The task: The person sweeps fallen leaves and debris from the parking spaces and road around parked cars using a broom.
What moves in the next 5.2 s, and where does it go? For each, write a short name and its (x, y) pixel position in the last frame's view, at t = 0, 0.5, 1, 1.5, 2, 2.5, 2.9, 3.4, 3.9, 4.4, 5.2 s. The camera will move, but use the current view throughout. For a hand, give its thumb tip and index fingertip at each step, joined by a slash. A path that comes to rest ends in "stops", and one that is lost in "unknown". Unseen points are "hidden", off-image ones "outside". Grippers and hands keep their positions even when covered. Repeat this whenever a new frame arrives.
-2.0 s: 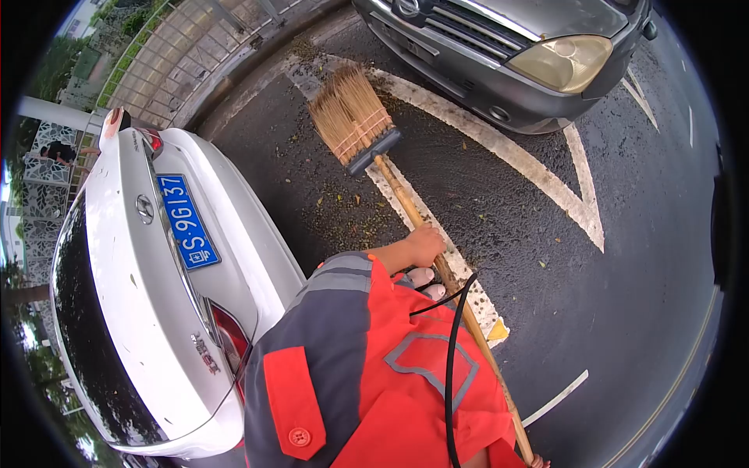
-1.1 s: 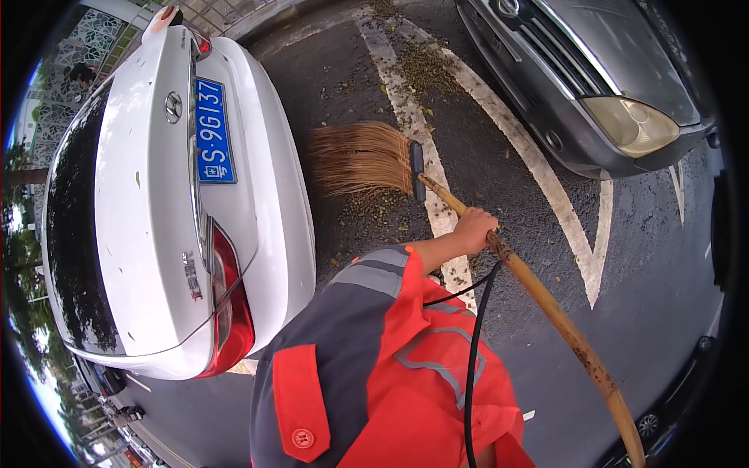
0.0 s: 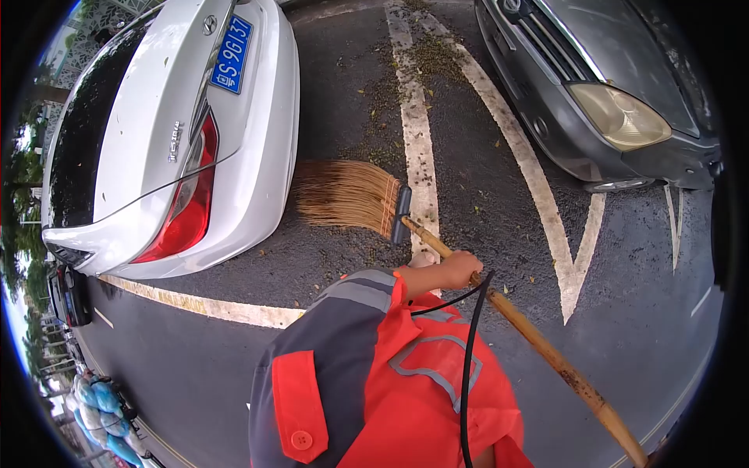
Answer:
straw broom with bamboo handle: (424, 234) (407, 309) (392, 364) (378, 374) (415, 386) (446, 395) (439, 421) (456, 404) (473, 386) (478, 419) (511, 385)

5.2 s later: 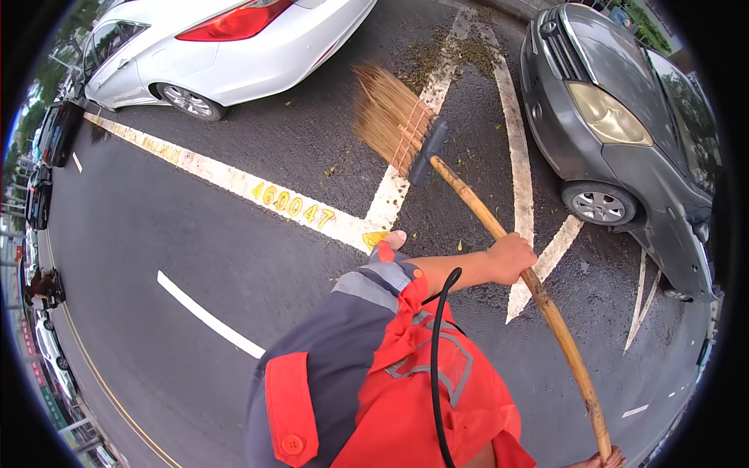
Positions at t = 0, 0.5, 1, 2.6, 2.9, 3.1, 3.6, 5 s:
straw broom with bamboo handle: (461, 190) (415, 182) (470, 51) hidden outside outside outside (268, 125)
left hand: (516, 272)/(521, 268) (481, 222)/(485, 218) (496, 113)/(497, 109) unknown

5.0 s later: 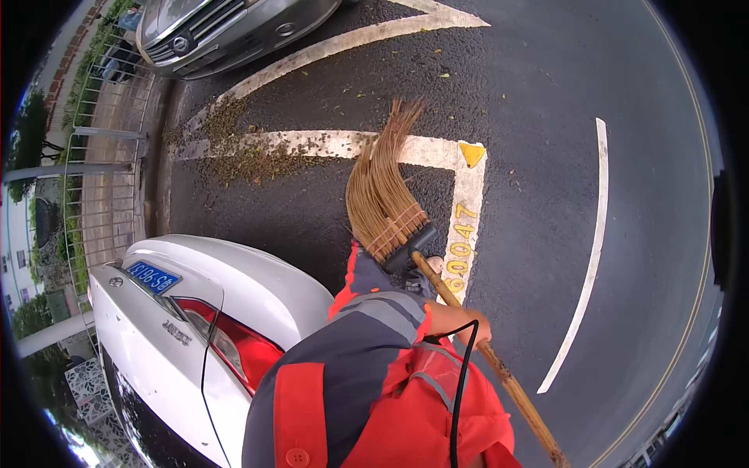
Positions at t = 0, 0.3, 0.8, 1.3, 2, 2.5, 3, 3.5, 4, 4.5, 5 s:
straw broom with bamboo handle: (428, 273) (323, 215) (265, 159) (435, 194) (271, 161) (231, 109) (233, 87) (204, 64) (203, 71) (205, 63) (186, 57)
left hand: (472, 347)/(475, 343) (367, 258)/(371, 257) (310, 201)/(314, 196) (476, 315)/(483, 313) (316, 201)/(315, 200) (268, 133)/(274, 132) (277, 99)/(283, 98) (251, 29)/(248, 28) (234, 31)/(232, 35) (242, 35)/(237, 36) (231, 30)/(224, 33)
right hand: outside (579, 394)/(562, 400) (532, 362)/(517, 352) (541, 449)/(533, 441) (520, 354)/(505, 349) (547, 266)/(523, 257) (476, 49)/(466, 60) unknown

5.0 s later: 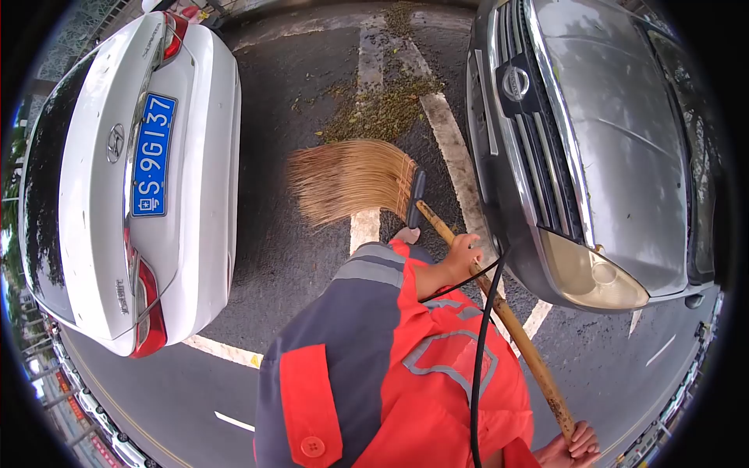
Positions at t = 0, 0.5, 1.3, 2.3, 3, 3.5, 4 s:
straw broom with bamboo handle: (438, 225) (450, 131) (403, 232) (436, 64) (385, 107) (381, 2) outside
left hand: (478, 269)/(476, 260) (473, 183)/(469, 175) (463, 268)/(457, 256) (455, 123)/(460, 117) (441, 147)/(438, 140) (426, 59)/(427, 51) (395, 32)/(398, 22)
right hand: (602, 453)/(591, 452) (548, 415)/(537, 406) (661, 335)/(653, 336) (590, 334)/(581, 326) (660, 191)/(653, 190) (636, 33)/(621, 28) (637, 111)/(622, 103)

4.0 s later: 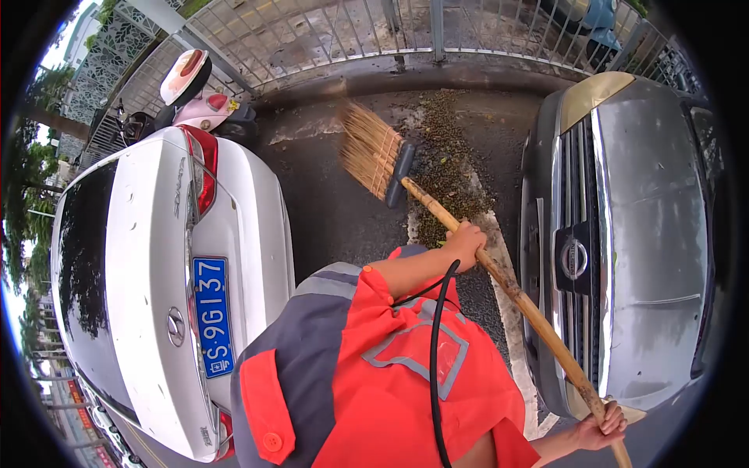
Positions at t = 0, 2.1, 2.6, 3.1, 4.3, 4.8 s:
straw broom with bamboo handle: (433, 206) hidden (360, 241) (370, 176) (366, 308) (372, 312)

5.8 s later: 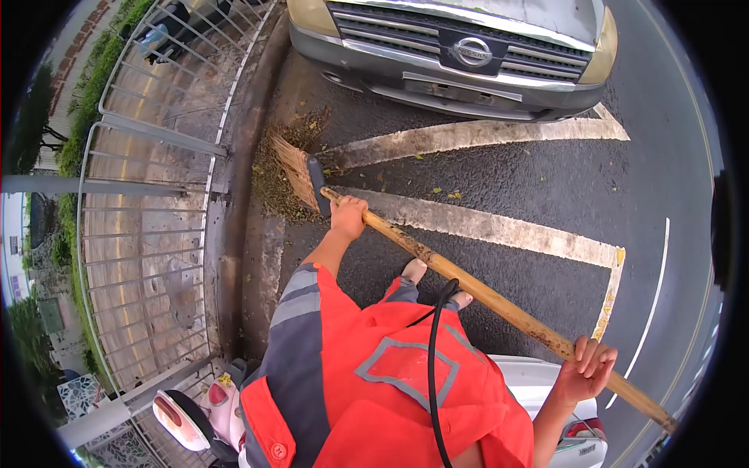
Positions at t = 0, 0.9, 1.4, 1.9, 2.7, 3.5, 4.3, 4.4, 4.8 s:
straw broom with bamboo handle: (356, 209) (366, 215) (348, 213) (478, 284) (387, 359) (234, 356) (205, 341) (203, 339) (195, 335)
left hand: (364, 221)/(364, 211) (394, 240)/(393, 230) (375, 217)/(373, 209) (516, 348)/(522, 340) (392, 362)/(397, 360) (278, 355)/(279, 355) unknown
right hand: (615, 359)/(604, 362) (598, 337)/(590, 346) (640, 326)/(631, 331) unknown

